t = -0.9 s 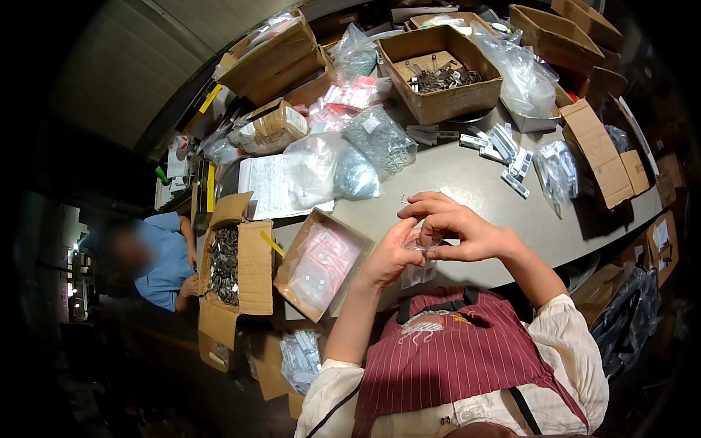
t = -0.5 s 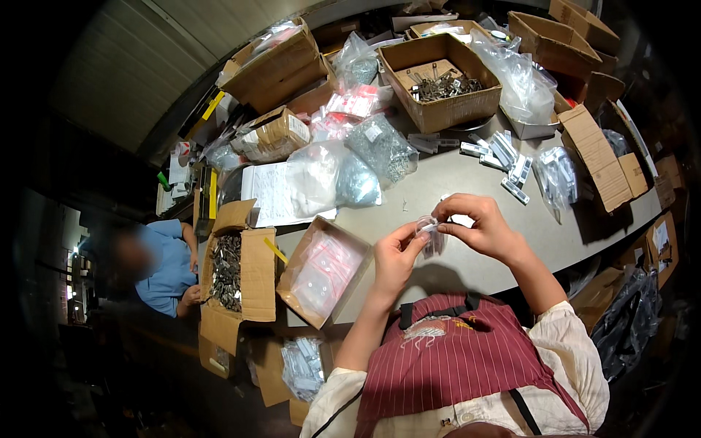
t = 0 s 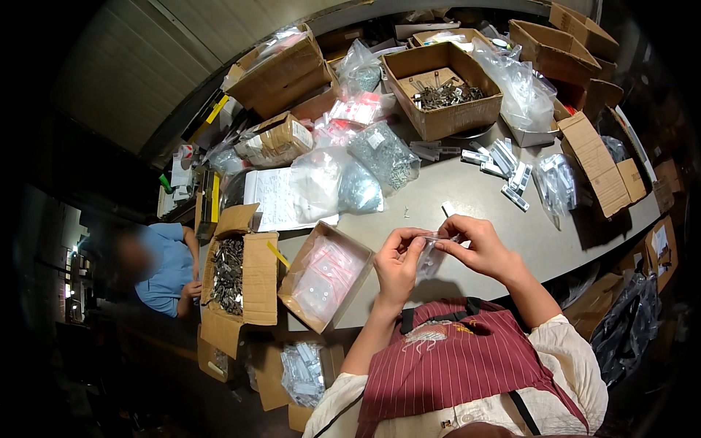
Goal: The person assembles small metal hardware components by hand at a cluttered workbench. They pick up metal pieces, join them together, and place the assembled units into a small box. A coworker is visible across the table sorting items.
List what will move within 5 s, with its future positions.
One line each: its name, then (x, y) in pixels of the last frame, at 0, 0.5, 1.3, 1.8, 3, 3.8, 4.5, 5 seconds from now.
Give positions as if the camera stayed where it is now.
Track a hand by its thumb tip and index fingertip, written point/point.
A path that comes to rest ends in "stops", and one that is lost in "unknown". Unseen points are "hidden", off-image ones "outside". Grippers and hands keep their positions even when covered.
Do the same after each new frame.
small clear zip bag of hardware: (432, 256) (436, 254) (435, 251) (395, 274) (352, 267) (412, 267) hidden hidden
left hand: (420, 239)/(423, 233) (439, 254)/(434, 240) (422, 239)/(420, 237) (381, 264)/(380, 262) (347, 276)/(345, 269) (400, 268)/(400, 266) (412, 273)/(400, 254) (425, 267)/(421, 256)
right hand: (439, 246)/(443, 237) (447, 237)/(451, 229) (440, 245)/(441, 233) (419, 270)/(418, 261) (360, 264)/(352, 257) (421, 262)/(417, 252) (443, 289)/(418, 276) (444, 291)/(423, 278)

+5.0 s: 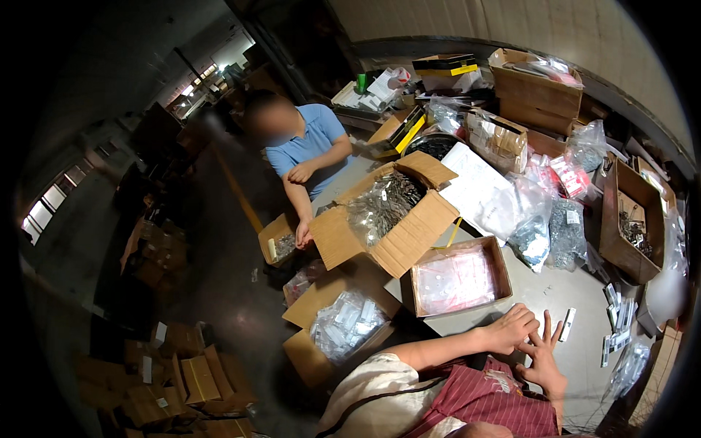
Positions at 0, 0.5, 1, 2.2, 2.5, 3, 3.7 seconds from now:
handful of small silver screws: hidden hidden hidden hidden (552, 285) (555, 296) (556, 299)
left hand: (523, 340)/(531, 330) (513, 326)/(518, 319) (515, 327)/(519, 319) (516, 321)/(521, 314) stops
right hand: (517, 369)/(515, 346) (542, 295)/(547, 275) (527, 291)/(530, 274) (536, 283)/(554, 263) (533, 307)/(549, 287) (532, 329)/(549, 308) (523, 347)/(547, 324)

